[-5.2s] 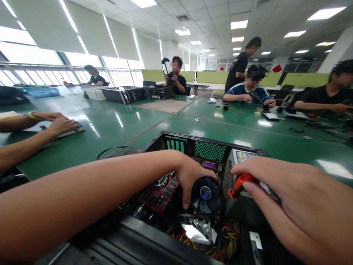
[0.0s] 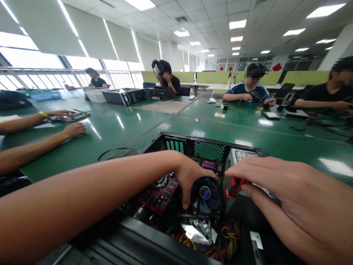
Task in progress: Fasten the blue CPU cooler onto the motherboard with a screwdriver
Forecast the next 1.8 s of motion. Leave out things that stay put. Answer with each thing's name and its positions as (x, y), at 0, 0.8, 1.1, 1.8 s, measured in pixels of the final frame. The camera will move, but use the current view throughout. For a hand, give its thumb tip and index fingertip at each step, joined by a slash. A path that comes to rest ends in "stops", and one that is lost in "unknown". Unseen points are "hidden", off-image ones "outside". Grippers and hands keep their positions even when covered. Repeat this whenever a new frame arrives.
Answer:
orange and black screwdriver: (235, 187) (239, 191) (241, 191) (240, 194)
right hand: (241, 179)/(222, 185) (237, 187)/(233, 197) (233, 187)/(246, 203) (240, 194)/(248, 206)

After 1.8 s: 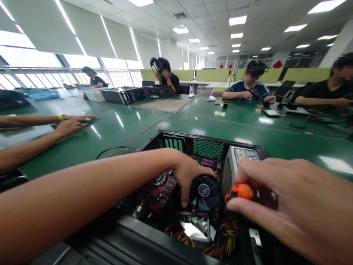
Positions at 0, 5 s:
orange and black screwdriver: (238, 193) (232, 183)
left hand: (181, 208)/(217, 181) (182, 198)/(217, 183)
right hand: (238, 193)/(246, 206) (248, 181)/(226, 172)

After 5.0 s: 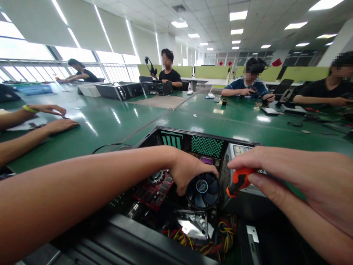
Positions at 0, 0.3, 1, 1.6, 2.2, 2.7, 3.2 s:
orange and black screwdriver: (238, 182) (235, 179) (232, 175) (232, 172) (232, 174) (231, 180) (230, 179)

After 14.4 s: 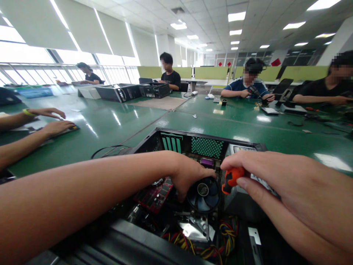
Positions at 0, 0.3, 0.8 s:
right hand: (243, 181)/(219, 169) (237, 179)/(221, 178) (241, 213)/(248, 199)

